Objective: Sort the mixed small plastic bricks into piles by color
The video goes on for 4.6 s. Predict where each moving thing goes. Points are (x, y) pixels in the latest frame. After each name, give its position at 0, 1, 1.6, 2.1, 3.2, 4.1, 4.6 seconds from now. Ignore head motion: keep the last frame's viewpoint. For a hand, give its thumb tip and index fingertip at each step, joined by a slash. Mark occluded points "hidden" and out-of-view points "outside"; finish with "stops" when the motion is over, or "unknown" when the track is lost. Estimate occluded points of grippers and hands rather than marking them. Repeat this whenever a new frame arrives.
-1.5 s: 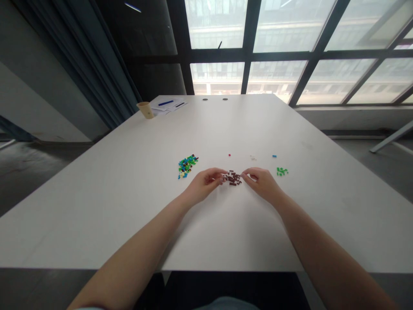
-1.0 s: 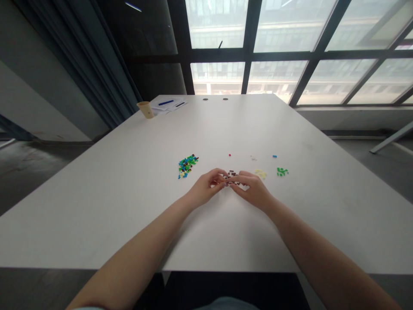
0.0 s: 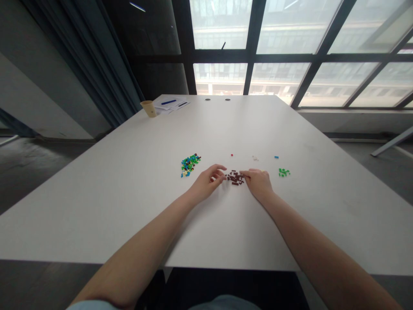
small brown brick: hidden hidden (216, 169) (226, 177) (230, 183) (230, 184) hidden
small yellow brick: hidden hidden hidden hidden hidden (203, 165) (227, 176)
left hand: (226, 177)/(227, 172) (193, 168)/(195, 169) (217, 169)/(215, 168) (223, 179)/(224, 178) (216, 164)/(213, 164) (204, 166)/(203, 167) (227, 178)/(223, 165)
right hand: (245, 175)/(239, 174) (275, 159)/(269, 162) (262, 164)/(258, 167) (243, 178)/(238, 181) (231, 183)/(228, 184) (244, 172)/(240, 173) (242, 173)/(238, 173)

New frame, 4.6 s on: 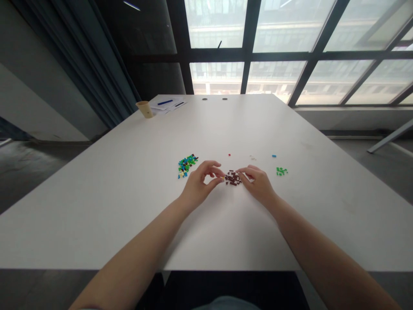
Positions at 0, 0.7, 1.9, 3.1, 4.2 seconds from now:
small yellow brick: (224, 178) (227, 188) (235, 204) stops
left hand: (224, 179)/(220, 167) (228, 189)/(228, 174) (185, 175)/(187, 171) (224, 183)/(226, 177) (227, 185)/(228, 186)
right hand: (240, 174)/(236, 174) (229, 188)/(225, 189) (243, 180)/(243, 185) (242, 180)/(243, 185) (229, 189)/(227, 187)

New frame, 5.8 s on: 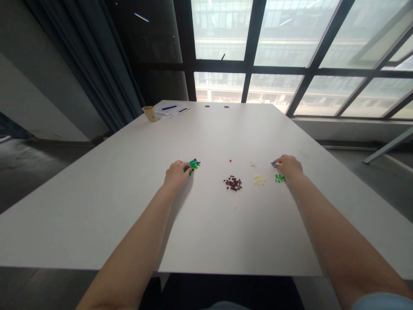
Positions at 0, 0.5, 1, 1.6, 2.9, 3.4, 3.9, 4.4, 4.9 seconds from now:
small green brick: hidden hidden hidden hidden hidden (193, 166) (224, 178) (229, 184) (277, 175)
left hand: (191, 169)/(190, 170) (192, 167)/(191, 169) (192, 167)/(191, 169) (187, 166)/(187, 168) (187, 172)/(188, 173) (196, 169)/(196, 170) (224, 176)/(224, 178) (229, 183)/(231, 187) (224, 177)/(222, 178)
right hand: (276, 164)/(274, 163) (275, 162)/(273, 164) (275, 165)/(274, 167) (275, 164)/(274, 166) (253, 164)/(252, 165) (248, 176)/(246, 179) (241, 178)/(239, 179) (234, 187)/(227, 184) (278, 175)/(278, 174)

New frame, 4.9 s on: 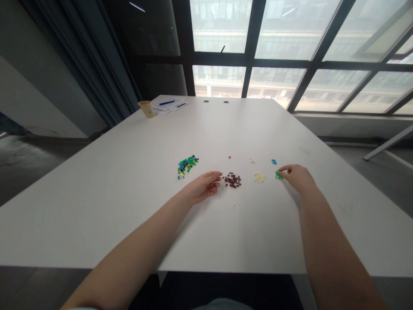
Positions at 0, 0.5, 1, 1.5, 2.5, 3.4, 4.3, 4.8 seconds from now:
left hand: (221, 175)/(220, 175) (220, 175)/(219, 175) (212, 170)/(211, 169) (211, 169)/(211, 169) (186, 159)/(188, 158) (191, 166)/(192, 168) (230, 184)/(227, 183) (232, 183)/(229, 178)
right hand: (279, 172)/(278, 172) (277, 174)/(276, 173) (271, 173)/(270, 173) (275, 171)/(274, 171) (279, 171)/(276, 171) (260, 169)/(256, 170) (243, 178)/(238, 175) (233, 183)/(229, 181)

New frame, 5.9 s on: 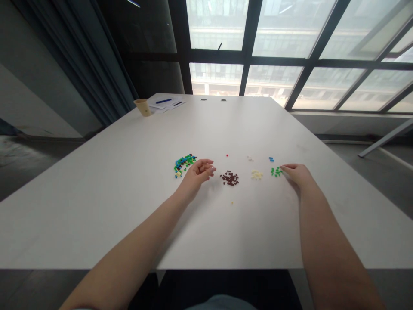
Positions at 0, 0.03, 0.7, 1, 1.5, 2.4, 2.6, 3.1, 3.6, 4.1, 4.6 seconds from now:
small green brick: hidden hidden hidden hidden (184, 167) (223, 180) (225, 180) (226, 182) (271, 166) (273, 168) (272, 169)
left hand: (216, 169)/(213, 164) (214, 167)/(211, 163) (203, 160)/(200, 156) (179, 164)/(181, 165) (185, 169)/(184, 170) (222, 180)/(225, 168) (224, 181)/(226, 169) (225, 181)/(225, 168) (223, 180)/(224, 167) (219, 178)/(222, 165) (182, 165)/(183, 165)
right hand: (281, 168)/(282, 169) (281, 168)/(282, 168) (287, 171)/(280, 170) (290, 161)/(285, 157) (279, 161)/(275, 159) (229, 182)/(224, 178) (230, 180)/(225, 178) (229, 182)/(224, 179) (271, 165)/(270, 164) (275, 169)/(272, 167) (277, 169)/(270, 169)

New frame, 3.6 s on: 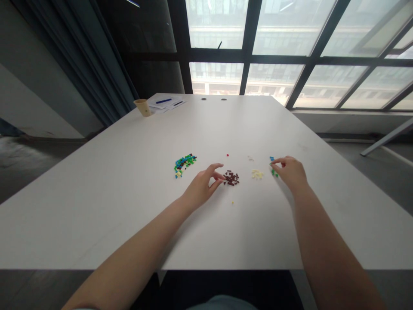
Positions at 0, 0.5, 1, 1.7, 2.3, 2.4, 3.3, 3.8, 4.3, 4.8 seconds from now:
small green brick: hidden hidden hidden (202, 165) (217, 175) (218, 176) (279, 173) stops
left hand: (223, 181)/(224, 167) (219, 179)/(222, 165) (182, 166)/(183, 165) (204, 165)/(203, 167) (215, 174)/(217, 175) (217, 175)/(219, 176) (225, 176)/(227, 180) (220, 171)/(221, 175) (181, 168)/(185, 168) (200, 167)/(200, 168)
right hand: (272, 164)/(271, 164) (276, 168)/(272, 167) (278, 169)/(271, 168) (273, 165)/(265, 165) (253, 172)/(243, 173) (251, 170)/(241, 171) (279, 174)/(280, 173) (277, 169)/(277, 167) (277, 161)/(289, 171) (271, 161)/(284, 171)

